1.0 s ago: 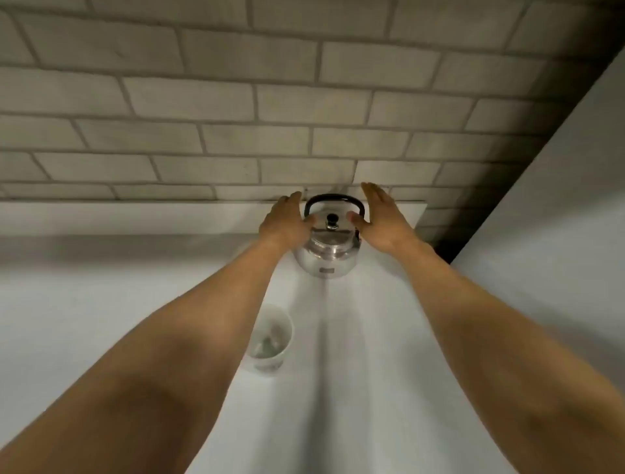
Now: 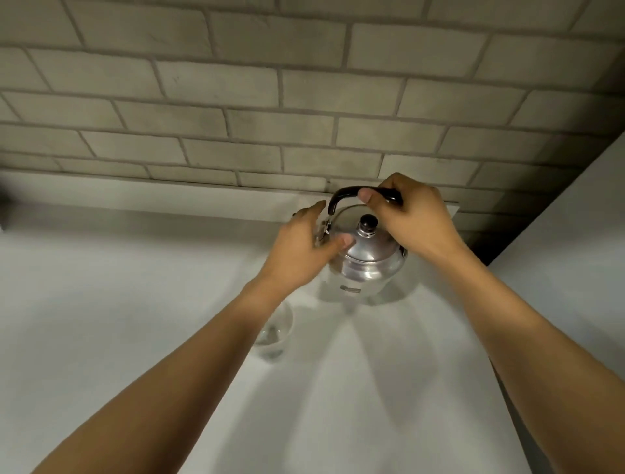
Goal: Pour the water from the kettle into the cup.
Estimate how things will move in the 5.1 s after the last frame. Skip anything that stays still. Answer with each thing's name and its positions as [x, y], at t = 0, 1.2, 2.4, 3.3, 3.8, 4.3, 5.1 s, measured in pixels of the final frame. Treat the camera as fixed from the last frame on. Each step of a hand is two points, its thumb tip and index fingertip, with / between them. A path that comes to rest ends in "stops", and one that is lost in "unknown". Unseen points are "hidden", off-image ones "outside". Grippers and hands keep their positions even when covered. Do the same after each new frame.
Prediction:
silver kettle with black handle: [363, 250] [378, 358] [379, 323] [387, 314] [385, 307] [383, 305] [368, 320]
left hand: [350, 236]/[330, 205] [382, 377]/[347, 312] [378, 333]/[339, 297] [374, 331]/[344, 298] [373, 323]/[341, 293] [371, 321]/[333, 280] [369, 336]/[338, 298]
right hand: [363, 190]/[377, 201] [343, 292]/[353, 284] [276, 276]/[295, 262] [273, 277]/[295, 263] [265, 274]/[290, 255] [261, 272]/[287, 251] [278, 269]/[301, 254]

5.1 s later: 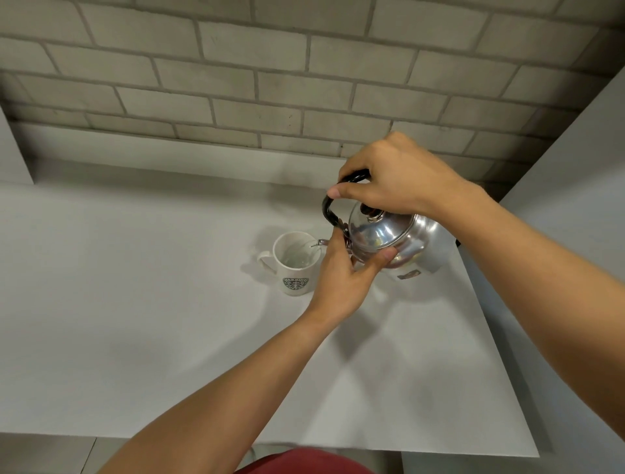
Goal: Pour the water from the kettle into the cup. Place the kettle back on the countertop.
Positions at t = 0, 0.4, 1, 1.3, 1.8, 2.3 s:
silver kettle with black handle: [391, 235] [391, 253] [395, 265] [391, 238] [363, 201] [356, 191]
left hand: [391, 246]/[365, 222] [392, 264]/[365, 221] [366, 219]/[368, 211] [365, 195]/[367, 188] [341, 167]/[337, 169] [335, 159]/[334, 161]
right hand: [326, 186]/[338, 182] [375, 192]/[377, 189] [441, 216]/[433, 197] [436, 210]/[427, 205] [398, 175]/[392, 178] [388, 168]/[381, 167]

